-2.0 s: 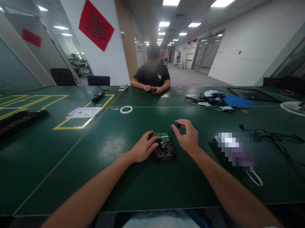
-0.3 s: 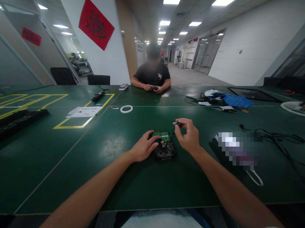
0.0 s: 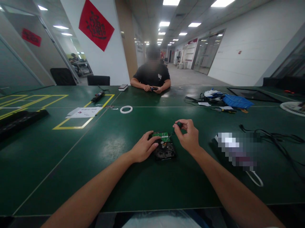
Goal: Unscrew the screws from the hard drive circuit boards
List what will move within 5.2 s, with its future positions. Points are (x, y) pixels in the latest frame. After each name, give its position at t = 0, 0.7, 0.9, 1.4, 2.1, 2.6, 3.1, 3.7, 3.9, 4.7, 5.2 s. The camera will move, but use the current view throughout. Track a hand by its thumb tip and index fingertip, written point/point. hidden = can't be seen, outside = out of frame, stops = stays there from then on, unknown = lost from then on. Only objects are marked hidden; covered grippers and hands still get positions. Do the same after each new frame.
left hand: (157, 144)/(161, 137) (157, 144)/(161, 137) (157, 144)/(161, 137) (158, 144)/(161, 137) (157, 144)/(161, 137) (157, 144)/(161, 137) (157, 144)/(161, 137) (156, 142)/(158, 132) (154, 138)/(153, 130) (153, 138)/(155, 136) (154, 139)/(156, 135)

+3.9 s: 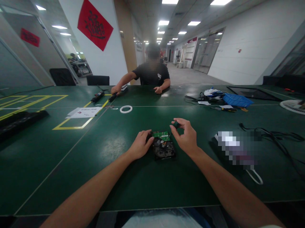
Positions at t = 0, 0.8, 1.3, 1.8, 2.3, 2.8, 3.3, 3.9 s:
left hand: (153, 138)/(153, 130) (152, 138)/(155, 136) (153, 139)/(155, 135) (156, 141)/(159, 135) (160, 147)/(162, 137) (160, 148)/(162, 137) stops

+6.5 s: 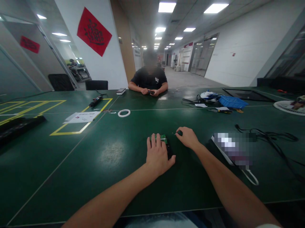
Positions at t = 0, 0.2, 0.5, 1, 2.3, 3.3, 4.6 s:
black hard drive with green circuit board: (161, 147) (156, 144) (153, 142) stops
small dark-handled screwdriver: (179, 132) (178, 133) (178, 133) (168, 138) (168, 137) (169, 129) (170, 128)
left hand: (176, 155)/(165, 142) (159, 157)/(159, 142) (151, 155)/(155, 142) (154, 153)/(155, 142) (154, 153)/(155, 142) (154, 153)/(155, 142) (154, 153)/(157, 140)
right hand: (177, 133)/(177, 133) (176, 135)/(175, 134) (176, 134)/(175, 134) (165, 139)/(164, 139) (165, 137)/(164, 136) (166, 133)/(169, 120) (169, 130)/(170, 122)

